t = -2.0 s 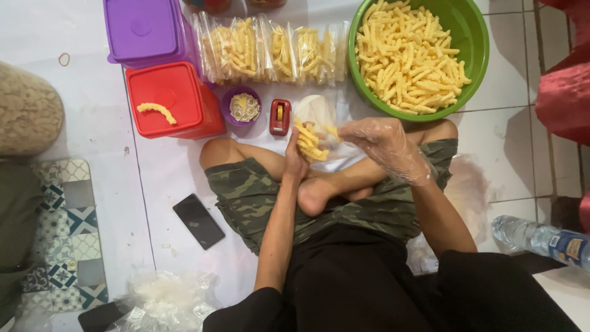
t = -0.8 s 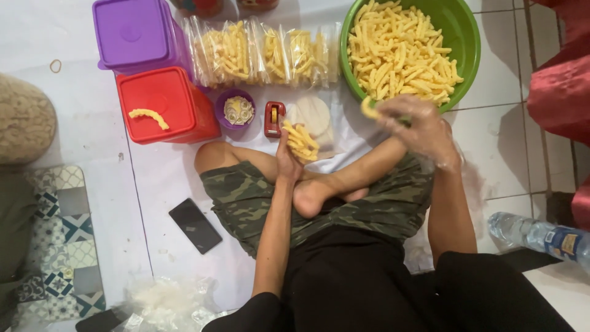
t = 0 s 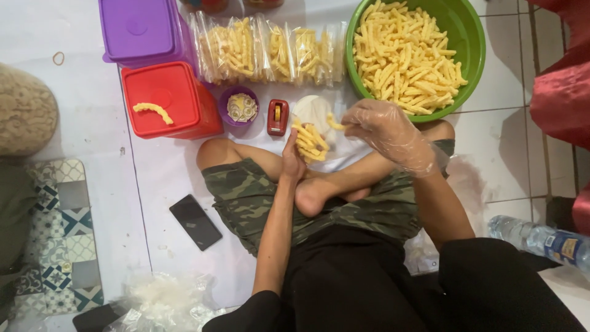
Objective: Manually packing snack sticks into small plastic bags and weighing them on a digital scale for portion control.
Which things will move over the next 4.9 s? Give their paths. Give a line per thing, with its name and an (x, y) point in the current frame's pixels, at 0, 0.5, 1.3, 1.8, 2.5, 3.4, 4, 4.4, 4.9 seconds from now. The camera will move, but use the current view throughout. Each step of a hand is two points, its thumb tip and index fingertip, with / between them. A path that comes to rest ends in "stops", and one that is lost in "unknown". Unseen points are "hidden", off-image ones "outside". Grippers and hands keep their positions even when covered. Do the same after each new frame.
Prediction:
clear plastic bag of snack sticks: (312, 140) (312, 139) (317, 134) (314, 118) (314, 118) (314, 118) (303, 135) (260, 151) (237, 162)
curved yellow snack stick: (333, 123) (345, 136) hidden hidden hidden hidden hidden hidden hidden
left hand: (293, 130)/(304, 124) (292, 128)/(305, 123) (305, 132)/(311, 127) (268, 130)/(267, 127) (274, 129)/(273, 127) (278, 129)/(276, 126) (280, 126)/(285, 119) (235, 149)/(243, 138) (213, 153)/(226, 140)
right hand: (343, 136)/(344, 126) (355, 143)/(350, 138) (337, 121)/(334, 118) (345, 114)/(342, 107) (368, 126)/(381, 120) (358, 124)/(366, 119) (308, 139)/(306, 131) (266, 156)/(268, 152) (247, 112)/(243, 106)

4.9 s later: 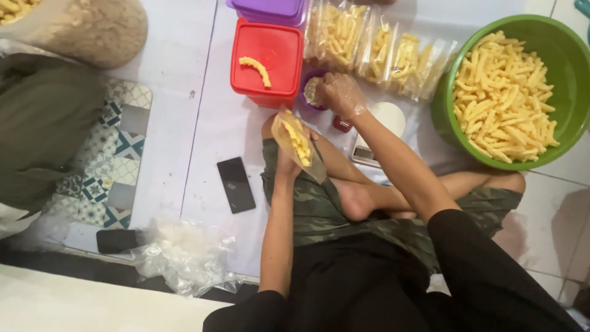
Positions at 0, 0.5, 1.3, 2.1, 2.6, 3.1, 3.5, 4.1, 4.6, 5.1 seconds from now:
clear plastic bag of snack sticks: (297, 141) (307, 127) (370, 133) (383, 139) (370, 136) (389, 153) (413, 169) (414, 185) (418, 167) (415, 164)
small round label: hidden (352, 97) (439, 133) hidden hidden hidden hidden (398, 187) hidden hidden
left hand: (280, 125)/(294, 117) (288, 116)/(303, 110) (353, 122)/(362, 113) (363, 138)/(370, 123) (370, 141)/(362, 124) (385, 155)/(374, 132) (400, 158)/(395, 145) (426, 151)/(426, 141) (422, 131)/(419, 129) (423, 135)/(420, 131)
right hand: (323, 97)/(322, 90) (358, 96)/(359, 89) (447, 136)/(447, 129) (415, 143)/(404, 132) (436, 156)/(436, 131) (430, 145)/(428, 138) (450, 155)/(447, 148) (454, 150)/(445, 148) (431, 154)/(454, 149) (414, 155)/(429, 149)

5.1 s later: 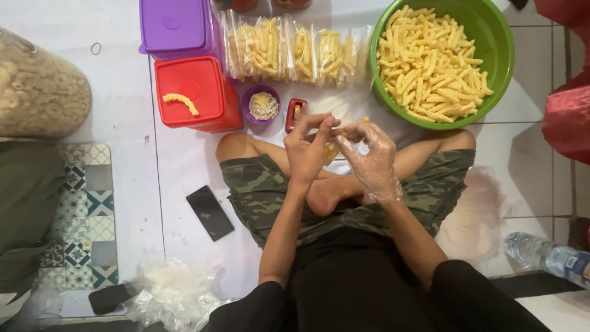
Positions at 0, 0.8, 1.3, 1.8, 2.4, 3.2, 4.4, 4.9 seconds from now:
clear plastic bag of snack sticks: (337, 146) (343, 160) (350, 155) (360, 157) (367, 152) (355, 152) (346, 150) (328, 150)
left hand: (332, 118)/(330, 115) (327, 123)/(331, 120) (325, 141)/(336, 141) (339, 141)/(348, 141) (349, 140)/(365, 137) (346, 145)/(357, 142) (341, 139)/(340, 126) (329, 140)/(324, 132)
right hand: (332, 138)/(342, 129) (369, 128)/(367, 117) (393, 132)/(384, 133) (389, 135)/(386, 130) (377, 139)/(381, 131) (373, 132)/(368, 141) (363, 130)/(360, 128) (337, 137)/(336, 134)

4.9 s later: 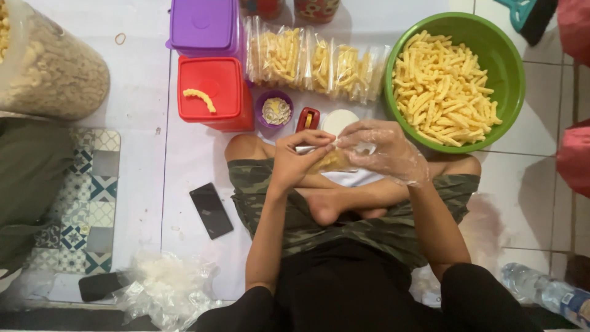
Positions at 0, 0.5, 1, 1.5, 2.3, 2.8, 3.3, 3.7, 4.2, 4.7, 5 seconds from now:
clear plastic bag of snack sticks: (333, 159) (343, 156) (329, 136) (326, 140) (320, 142) (320, 142) (330, 145) (339, 154) (325, 168) (302, 152) (303, 165)
small round label: hidden (334, 158) hidden hidden hidden hidden (321, 150) (325, 159) hidden hidden hidden
left hand: (335, 149)/(331, 141) (307, 141)/(303, 130) (304, 123)/(305, 126) (305, 120)/(307, 127) (298, 135)/(299, 138) (300, 135)/(299, 137) (320, 130)/(296, 129) (329, 135)/(303, 136) (327, 151)/(295, 149) (273, 159)/(277, 153) (302, 160)/(298, 155)
right hand: (343, 148)/(343, 144) (339, 139)/(335, 133) (310, 118)/(308, 117) (304, 113)/(307, 115) (309, 124)/(309, 116) (302, 123)/(304, 119) (327, 119)/(327, 111) (346, 137)/(338, 129) (332, 151)/(325, 146) (310, 147)/(307, 141) (300, 159)/(298, 153)

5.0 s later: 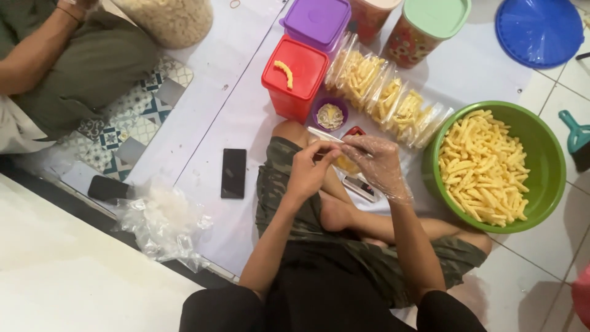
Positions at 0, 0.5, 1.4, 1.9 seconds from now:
left hand: (342, 153)/(340, 149) (343, 153)/(338, 149) (334, 154)/(318, 144) (353, 156)/(326, 129)
right hand: (342, 149)/(343, 143) (341, 152)/(338, 147) (344, 153)/(340, 145) (352, 160)/(347, 154)

